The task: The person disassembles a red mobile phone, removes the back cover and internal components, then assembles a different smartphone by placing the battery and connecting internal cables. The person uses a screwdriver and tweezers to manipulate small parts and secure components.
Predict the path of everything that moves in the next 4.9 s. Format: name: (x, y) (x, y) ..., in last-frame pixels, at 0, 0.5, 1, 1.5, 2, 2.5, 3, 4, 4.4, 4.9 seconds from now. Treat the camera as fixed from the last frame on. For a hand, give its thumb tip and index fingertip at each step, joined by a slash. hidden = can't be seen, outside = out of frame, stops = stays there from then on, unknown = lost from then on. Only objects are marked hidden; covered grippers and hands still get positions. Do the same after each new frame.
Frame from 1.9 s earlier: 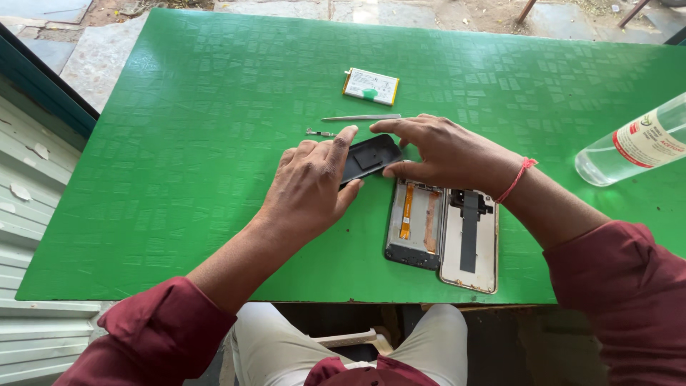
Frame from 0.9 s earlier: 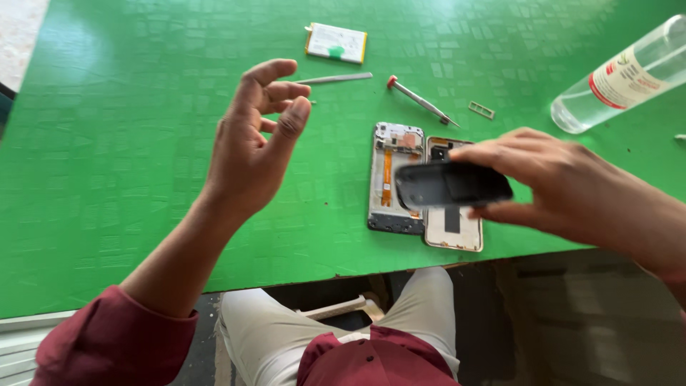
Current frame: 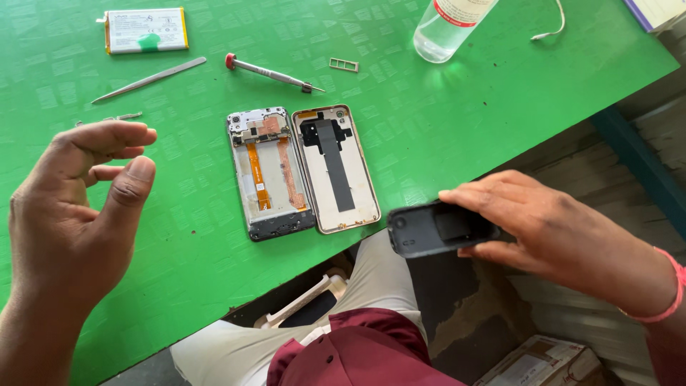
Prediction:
small black phone shell: (445, 227) (440, 212) hidden hidden hidden hidden hidden hidden hidden hidden
smartphone midframe with circuit board: (269, 174) (269, 174) (269, 174) (269, 174) (269, 174) (269, 174) (223, 195) (159, 244) stops
gold smartphone back cover: (336, 168) (336, 168) (336, 168) (336, 168) (336, 168) (336, 168) (328, 146) (197, 179) stops
red-capped precision screwdriver: (273, 74) (273, 74) (273, 74) (273, 74) (273, 74) (273, 74) (273, 74) (262, 81) (258, 83) (263, 87)
small metal button strip: (111, 118) (111, 118) (111, 118) (111, 118) (111, 118) (111, 118) (111, 118) (126, 139) (131, 147) (134, 153)
left hand: (146, 160)/(136, 132) (169, 160)/(145, 123) (171, 162)/(151, 128) (180, 174)/(172, 154) (189, 191)/(182, 171) (258, 236)/(231, 174) (231, 276)/(196, 229) (128, 173)/(79, 204) (55, 155)/(36, 143) (63, 175)/(44, 163)
right hand: (467, 258)/(443, 197) (437, 232)/(435, 191) (398, 172)/(399, 159) (383, 170)/(384, 159) (400, 211)/(407, 204) (383, 212)/(379, 195) (346, 179)/(340, 151) (184, 101)/(185, 87) (198, 65)/(194, 50) (202, 75)/(199, 55)

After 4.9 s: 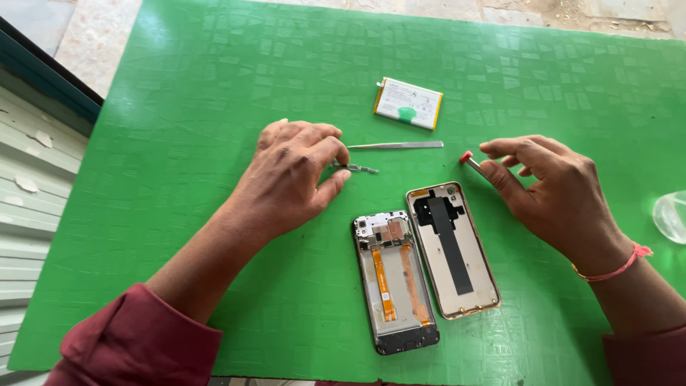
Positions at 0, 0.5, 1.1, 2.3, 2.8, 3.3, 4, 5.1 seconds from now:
smartphone midframe with circuit board: (394, 282) (394, 282) (394, 282) (392, 275) (387, 273) (385, 274) (395, 267) (433, 225)
red-capped precision screwdriver: (482, 172) (484, 175) (516, 162) (498, 185) (488, 177) (474, 176) (505, 180) (505, 180)
small metal button strip: (356, 168) (356, 179) (349, 186) hidden hidden hidden (369, 157) (369, 157)
left hand: (344, 180)/(337, 166) (343, 184)/(338, 172) (348, 186)/(342, 179) (383, 264)/(394, 201) (377, 238)/(389, 204) (383, 249)/(386, 204) (386, 244)/(394, 200) (410, 198)/(422, 135)
right hand: (480, 165)/(485, 148) (481, 179)/(484, 169) (512, 158)/(541, 139) (486, 180)/(491, 139) (484, 184)/(483, 145) (475, 186)/(476, 147) (466, 202)/(463, 180) (458, 231)/(447, 207)

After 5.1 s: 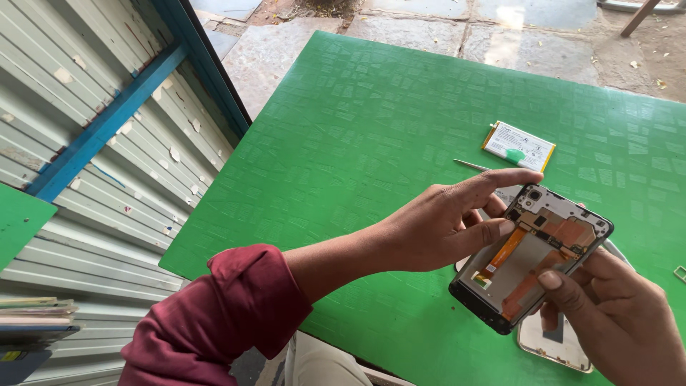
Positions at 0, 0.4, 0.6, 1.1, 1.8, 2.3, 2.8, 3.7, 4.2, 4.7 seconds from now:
smartphone midframe with circuit board: (531, 257) (523, 259) (539, 258) (535, 261) (533, 258) (538, 225) (537, 169) (469, 159) (478, 160) (481, 160)
display panel with orange flex cable: (464, 261) (464, 261) (464, 261) (464, 261) (464, 261) (464, 261) (464, 261) (464, 261) (508, 244) (507, 245)
left hand: (510, 229)/(535, 174) (517, 229)/(543, 181) (514, 230)/(541, 186) (522, 241)/(541, 190) (523, 242)/(544, 187) (516, 206)/(530, 157) (488, 158)/(484, 100) (461, 139)/(506, 131) (461, 142)/(505, 126) (462, 147)/(502, 123)
right hand: (548, 278)/(538, 253) (553, 276)/(544, 235) (603, 249)/(624, 207) (560, 264)/(559, 237) (540, 250)/(562, 230) (595, 258)/(606, 258) (588, 265)/(578, 228) (524, 269)/(542, 214) (501, 278)/(504, 185) (495, 277)/(499, 178)

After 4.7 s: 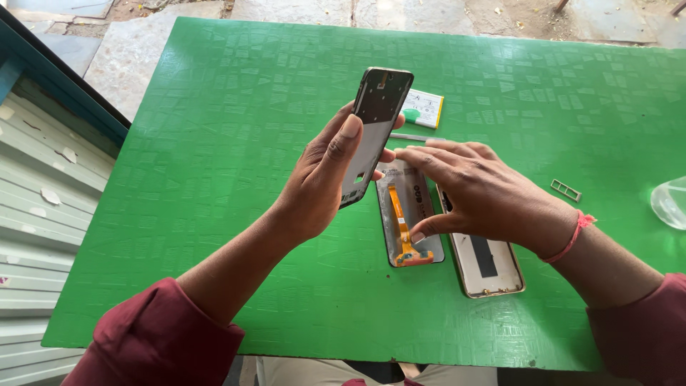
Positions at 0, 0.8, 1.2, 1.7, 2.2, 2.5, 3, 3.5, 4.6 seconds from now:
smartphone midframe with circuit board: (372, 136) (361, 130) (360, 130) (347, 117) (345, 112) (348, 108) (348, 114) (350, 122) (375, 173)
display panel with orange flex cable: (409, 210) (401, 246) (390, 235) (388, 239) (372, 266) (374, 264) (374, 269) (370, 299) (468, 146)
left hand: (349, 126)/(383, 98) (347, 110)/(375, 86) (344, 109)/(375, 86) (326, 95)/(365, 75) (325, 90)/(361, 72) (328, 85)/(364, 71) (328, 96)/(361, 73) (330, 82)/(368, 73) (361, 123)/(397, 129)
right hand: (412, 243)/(396, 150) (390, 265)/(372, 231) (394, 297)/(371, 280) (391, 276)/(380, 258) (387, 315)/(368, 311) (384, 321)/(373, 318) (386, 331)/(347, 313) (404, 361)/(366, 352) (509, 150)/(490, 141)

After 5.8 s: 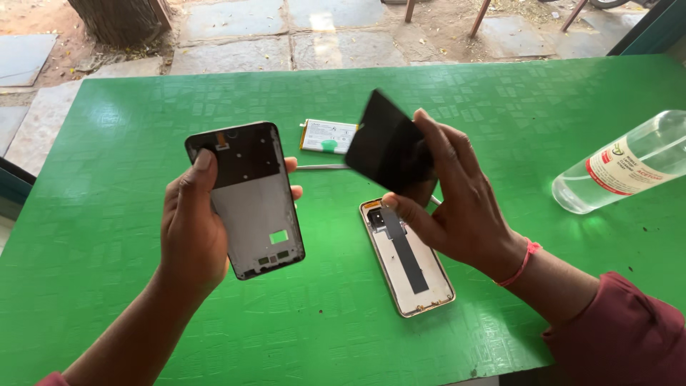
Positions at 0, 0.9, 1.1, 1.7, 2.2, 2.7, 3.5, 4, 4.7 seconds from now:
smartphone midframe with circuit board: (247, 199) (263, 198) (267, 194) (281, 197) (284, 204) (309, 215) (341, 223) (340, 222) (304, 213)
display panel with orange flex cable: (393, 148) (444, 134) (437, 141) (411, 185) (390, 209) (384, 207) (346, 225) (345, 224) (307, 212)
left hand: (203, 155)/(260, 145) (208, 156)/(259, 107) (225, 157)/(255, 99) (245, 174)/(266, 126) (253, 184)/(267, 134) (293, 213)/(290, 148) (346, 265)/(328, 169) (346, 266)/(327, 160) (277, 209)/(283, 137)
right hand: (387, 201)/(424, 112) (426, 197)/(457, 103) (426, 206)/(437, 120) (398, 257)/(413, 157) (386, 287)/(392, 176) (379, 280)/(384, 178) (356, 294)/(349, 192) (354, 294)/(348, 195) (380, 239)/(364, 192)

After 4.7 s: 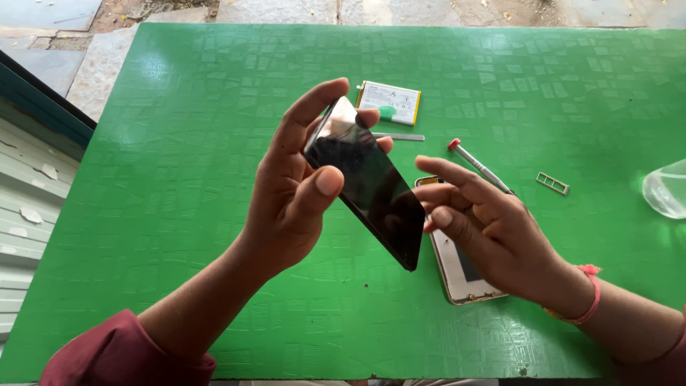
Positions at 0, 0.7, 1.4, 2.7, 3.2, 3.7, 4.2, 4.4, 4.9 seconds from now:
smartphone midframe with circuit board: (362, 183) (405, 143) (411, 134) (344, 122) (326, 143) (380, 220) (374, 235) (386, 254) (394, 259)
gold smartphone back cover: (461, 241) (461, 241) (461, 241) (461, 241) (450, 231) (471, 227) (482, 209) (484, 206) (480, 210)
display panel with orange flex cable: (367, 182) (405, 143) (411, 134) (344, 122) (326, 143) (380, 220) (374, 235) (386, 254) (394, 259)
left hand: (338, 178)/(341, 91) (373, 177)/(367, 129) (380, 217)/(378, 148) (303, 116)/(316, 110) (272, 103)/(292, 103) (358, 166)/(377, 149) (356, 193)/(359, 178) (367, 220)/(351, 200) (372, 218)/(357, 214)
right hand: (438, 216)/(421, 161) (455, 195)/(435, 181) (445, 209)/(434, 179) (423, 227)/(415, 206) (443, 266)/(407, 247) (440, 238)/(430, 210) (468, 247)/(417, 208) (464, 233)/(423, 199) (424, 265)/(404, 238)

